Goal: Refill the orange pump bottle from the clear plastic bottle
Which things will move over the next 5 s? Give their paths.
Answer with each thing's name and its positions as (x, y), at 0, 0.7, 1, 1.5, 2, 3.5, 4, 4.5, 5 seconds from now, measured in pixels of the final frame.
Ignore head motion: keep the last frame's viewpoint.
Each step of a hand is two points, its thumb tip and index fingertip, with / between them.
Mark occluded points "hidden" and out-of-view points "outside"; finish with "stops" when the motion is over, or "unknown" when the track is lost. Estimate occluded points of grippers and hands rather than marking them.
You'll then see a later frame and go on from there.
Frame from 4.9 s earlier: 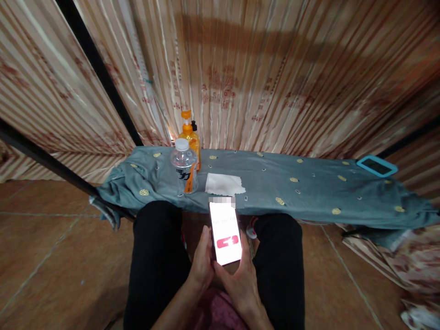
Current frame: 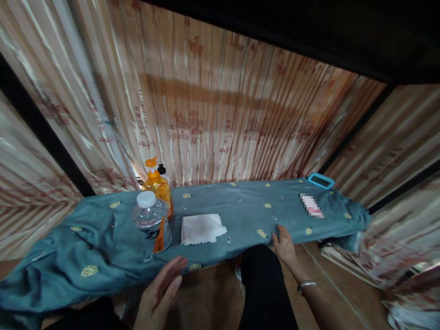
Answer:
clear plastic bottle: (152, 226) (153, 222) (155, 223) (160, 221) stops
white bottle cap: (146, 199) (146, 199) (150, 203) (155, 203) (140, 204) (143, 203) (138, 202) stops
left hand: (178, 278)/(180, 259) (164, 219)/(127, 198) (165, 225)/(133, 202) (168, 228)/(140, 207) (168, 229)/(147, 208) stops
right hand: (272, 230)/(275, 225) (257, 273)/(261, 254) unknown

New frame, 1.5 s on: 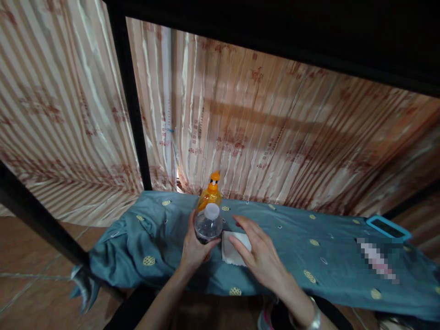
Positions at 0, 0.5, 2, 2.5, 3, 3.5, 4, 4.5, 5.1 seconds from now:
white bottle cap: (212, 211) (210, 211) (210, 210) (211, 210) (210, 210) (210, 212) (210, 213) (217, 203) (272, 238)
left hand: (217, 237)/(194, 210) (217, 239)/(200, 212) stops
right hand: (231, 238)/(233, 218) (199, 212)/(216, 213) (201, 213)/(213, 212) (204, 217)/(211, 210) (205, 214)/(216, 211) (208, 218)/(209, 211) (210, 223)/(203, 207) (215, 211)/(211, 200) (267, 238)/(269, 235)

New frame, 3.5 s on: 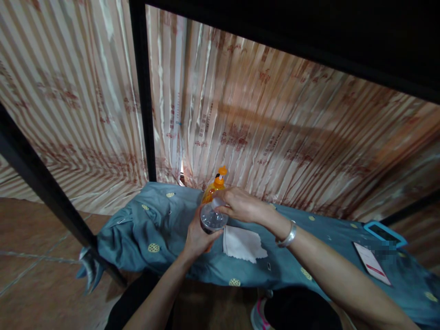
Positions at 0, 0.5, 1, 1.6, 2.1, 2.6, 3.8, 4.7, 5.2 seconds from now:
white bottle cap: (217, 203) (217, 204) (225, 194) (271, 234) (279, 245) hidden hidden hidden hidden
orange bottle: (210, 194) (210, 194) (210, 194) (210, 194) (210, 194) (210, 194) (234, 199) (247, 222) (245, 222)
orange pump head with tube: (220, 180) (220, 180) (220, 180) (220, 180) (220, 180) (220, 180) (246, 177) (264, 199) (262, 200)
left hand: (220, 229)/(207, 205) (220, 229)/(207, 205) (219, 229)/(207, 206) (218, 229)/(205, 205) (215, 234)/(202, 209) (215, 235)/(203, 211) (217, 235)/(204, 209) (257, 249)/(241, 213) (254, 229)/(242, 212)
right hand: (214, 209)/(215, 203) (215, 213)/(209, 199) (222, 203)/(218, 192) (266, 234)/(269, 232) (276, 245)/(280, 242) (271, 239)/(275, 234) (239, 180)/(241, 182) (256, 204)/(257, 201) (257, 206)/(253, 201)

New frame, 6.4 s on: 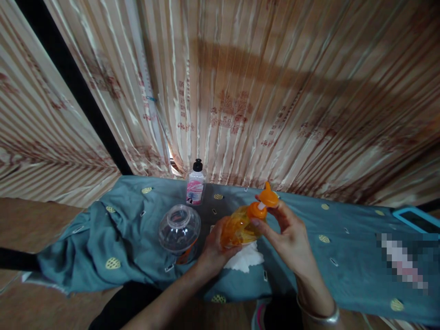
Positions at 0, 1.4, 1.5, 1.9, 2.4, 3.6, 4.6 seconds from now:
orange pump head with tube: (260, 208) (261, 211) (261, 211) (261, 211) (260, 208) (282, 206) outside
right hand: (252, 219)/(257, 207) (255, 221)/(252, 205) (254, 222)/(251, 204) (254, 221)/(252, 205) (254, 218)/(253, 204) (269, 219)/(274, 203) outside

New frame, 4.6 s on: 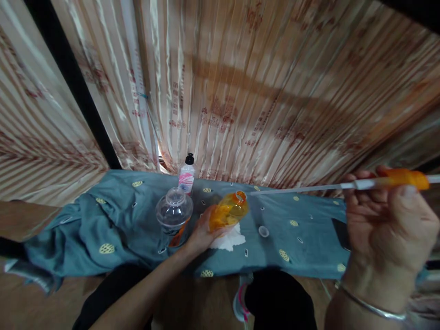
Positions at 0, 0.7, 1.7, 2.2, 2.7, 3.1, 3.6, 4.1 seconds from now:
clear plastic bottle: (174, 218) (174, 218) (173, 214) (182, 244) (242, 271) (259, 266) (265, 254) (264, 255)
orange bottle: (228, 212) (228, 214) (255, 247) (255, 247) (255, 247) (255, 247) (235, 213) (236, 214)
orange pump head with tube: (397, 181) (279, 226) (279, 233) stops
left hand: (226, 228)/(219, 208) (223, 227)/(217, 202) (187, 219)/(158, 196) (199, 252)/(179, 222) unknown
right hand: (394, 181)/(385, 172) (274, 224)/(278, 231) (211, 284)/(208, 267) (211, 283)/(206, 275) (272, 296)/(241, 293) (283, 294)/(257, 279) (288, 284)/(268, 269) (287, 286)/(270, 271)

